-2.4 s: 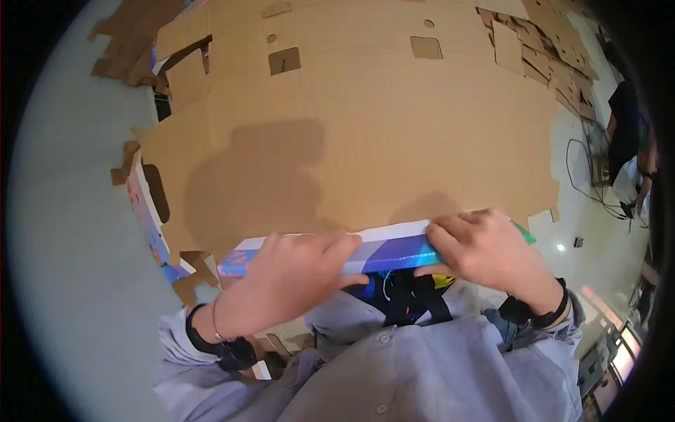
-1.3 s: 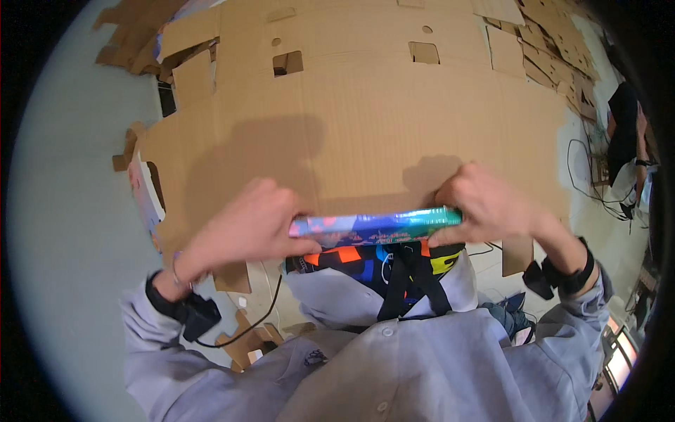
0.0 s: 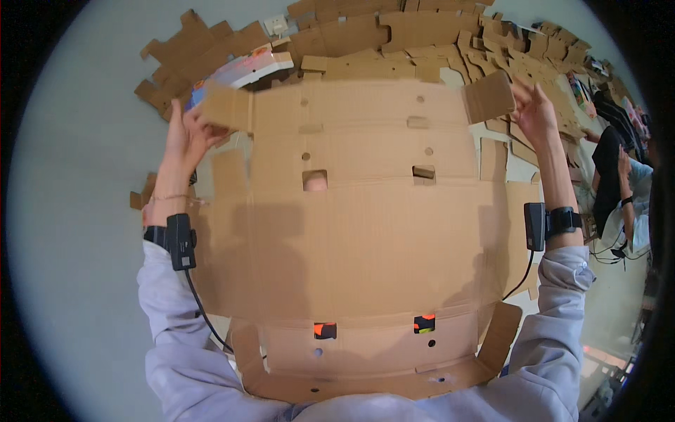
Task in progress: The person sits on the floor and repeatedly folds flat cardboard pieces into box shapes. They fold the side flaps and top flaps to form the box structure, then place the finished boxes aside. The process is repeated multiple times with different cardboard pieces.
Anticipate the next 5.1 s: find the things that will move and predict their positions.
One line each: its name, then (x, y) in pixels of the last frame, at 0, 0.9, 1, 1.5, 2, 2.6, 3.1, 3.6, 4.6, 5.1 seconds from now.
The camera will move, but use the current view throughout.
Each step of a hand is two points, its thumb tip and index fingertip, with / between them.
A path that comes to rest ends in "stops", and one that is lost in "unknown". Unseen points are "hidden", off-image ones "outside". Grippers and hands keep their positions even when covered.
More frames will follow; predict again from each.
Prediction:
printed cardboard box blank: (369, 248) (364, 250) (364, 251) (366, 252) (372, 251) (367, 260) (364, 259) (367, 253) (369, 242) (389, 205)
left hand: (183, 97)/(217, 98) (303, 169)/(300, 133) (305, 170)/(302, 134) (304, 202)/(308, 184) (261, 179)/(256, 137) (216, 328)/(220, 322) (262, 299)/(243, 261) (220, 290)/(211, 266) (279, 283)/(245, 249) (257, 259)/(247, 239)
right hand: (532, 82)/(511, 77) (423, 166)/(418, 127) (423, 166)/(417, 126) (434, 192)/(443, 179) (477, 197)/(484, 160) (517, 316)/(506, 311) (479, 297)/(488, 252) (511, 288)/(508, 270) (507, 278)/(490, 269) (449, 343)/(444, 332)

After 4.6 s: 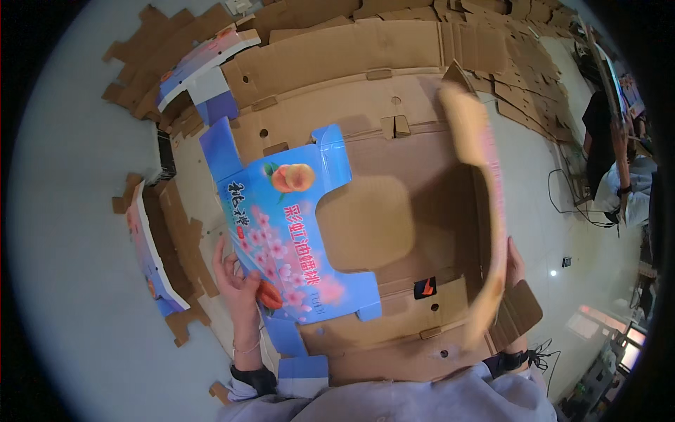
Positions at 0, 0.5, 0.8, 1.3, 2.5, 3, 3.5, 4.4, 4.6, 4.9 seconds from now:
printed cardboard box blank: (353, 216) (367, 174) (296, 89) (317, 23) (282, 147) (404, 48) (505, 31) stops
printed cardboard box blank: (324, 73) (324, 73) (324, 73) (324, 73) (324, 73) (324, 73) (324, 73) (324, 73) (324, 73) (348, 60)
left hand: (262, 271)/(224, 240) (236, 250)/(226, 229) (198, 238)/(203, 225) (256, 201)/(211, 205) (279, 298)/(255, 277) (315, 270)/(287, 236) (317, 263)/(280, 229) (313, 265)/(277, 234) (313, 265)/(276, 231) (313, 265)/(282, 227)
right hand: (506, 244)/(487, 233) (449, 319)/(443, 305) (368, 276)/(361, 250) (392, 231)/(419, 167) (390, 309)/(424, 229) (575, 98)/(546, 80) (485, 113)/(484, 117) (417, 168)/(429, 168) (417, 158)/(426, 156) (410, 133)/(415, 135)

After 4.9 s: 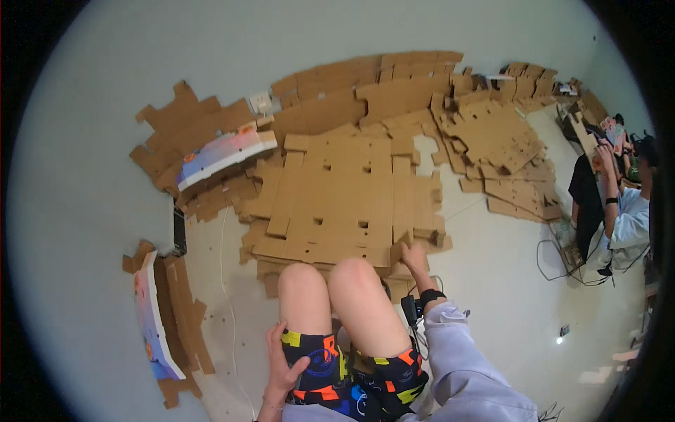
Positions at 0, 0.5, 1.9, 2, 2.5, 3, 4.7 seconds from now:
printed cardboard box blank: (344, 195) (189, 252) (344, 248) (342, 248) (319, 268) (332, 264) (337, 321)
left hand: (307, 356)/(280, 322) (217, 311)/(233, 282) (296, 408)/(255, 365) outside/(249, 391) (286, 363)/(264, 340) (320, 363)/(325, 340) (220, 170)/(226, 175)
right hand: (397, 238)/(402, 240) (536, 298)/(533, 276) (412, 388)/(425, 358) (414, 394)/(432, 362) (374, 329)/(380, 301) (373, 375)/(371, 351) (422, 155)/(420, 150)

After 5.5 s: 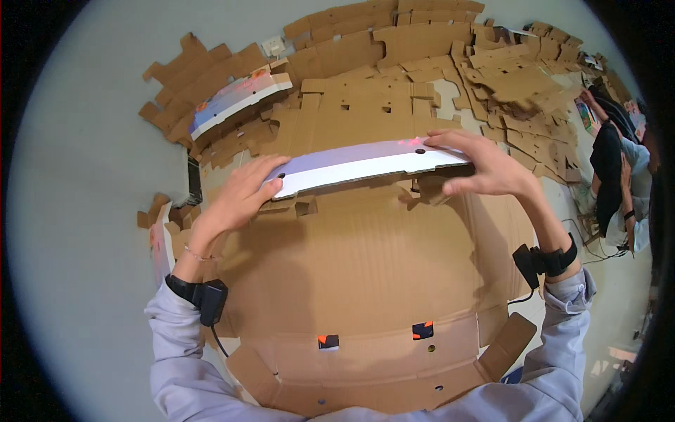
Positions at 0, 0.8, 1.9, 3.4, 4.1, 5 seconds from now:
printed cardboard box blank: (369, 258) (366, 268) (367, 263) (375, 253) (361, 254) (343, 224)
left hand: (279, 185)/(285, 161) (295, 188)/(284, 158) (142, 204)/(135, 191) (273, 293)/(250, 254) (285, 295)/(242, 249) (236, 307)/(247, 296)
right hand: (448, 184)/(431, 138) (423, 172)/(410, 129) (538, 133)/(541, 130) (487, 298)/(498, 226) (475, 272)/(485, 224) (424, 381)/(426, 344)

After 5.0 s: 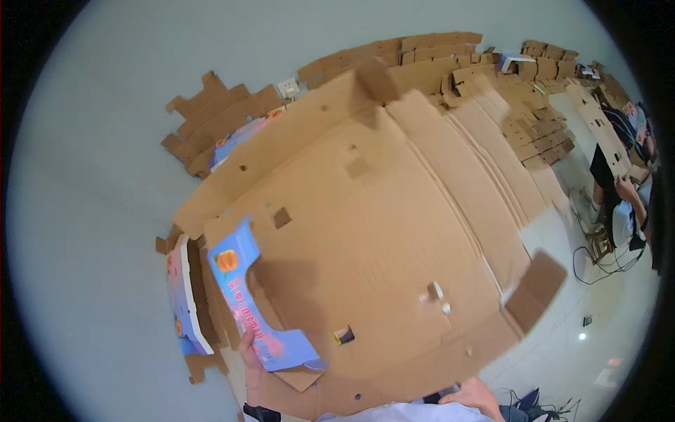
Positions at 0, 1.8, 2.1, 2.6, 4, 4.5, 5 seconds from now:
printed cardboard box blank: (353, 248) (493, 115) stops
printed cardboard box blank: (371, 173) (371, 173) (371, 173) (371, 173) (394, 148) (353, 223) (361, 233)
left hand: (245, 329)/(257, 320) (388, 343)/(386, 317) (398, 337)/(395, 311) (400, 339)/(396, 314) (275, 233)/(272, 206) (343, 357)/(356, 336) (369, 333)/(345, 324)
right hand: (438, 401)/(439, 365) (424, 246)/(435, 245) (421, 230)/(440, 221) (428, 251)/(441, 251) (524, 285)/(508, 268) (542, 337)/(563, 306) (440, 300)/(466, 298)

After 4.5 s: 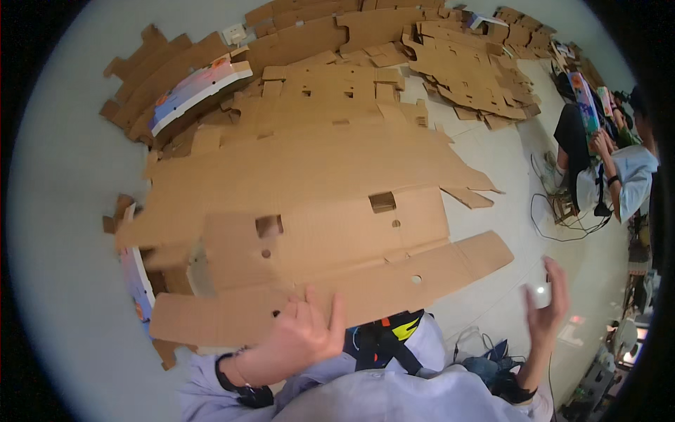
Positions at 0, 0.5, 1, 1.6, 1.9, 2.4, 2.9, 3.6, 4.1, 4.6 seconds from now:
printed cardboard box blank: (316, 169) (325, 179) (330, 190) (326, 198) (325, 208) (327, 193) (336, 248) (348, 272) (356, 268) (345, 271)
left hand: (317, 323)/(329, 297) (342, 292)/(314, 284) (289, 320)/(266, 307) (252, 353)/(220, 354) (270, 330)/(248, 313) (324, 312)/(316, 276) (327, 326)/(312, 305) (162, 125)/(154, 116) (259, 126)/(258, 100) (285, 191)/(283, 154)
right hand: (521, 296)/(542, 266) (415, 253)/(443, 251) (446, 287)/(464, 265) (448, 344)/(470, 329) (440, 291)/(448, 278) (377, 311)/(386, 265) (379, 327)/(400, 304) (501, 103)/(490, 107) (400, 112)/(407, 97) (410, 178)/(406, 142)

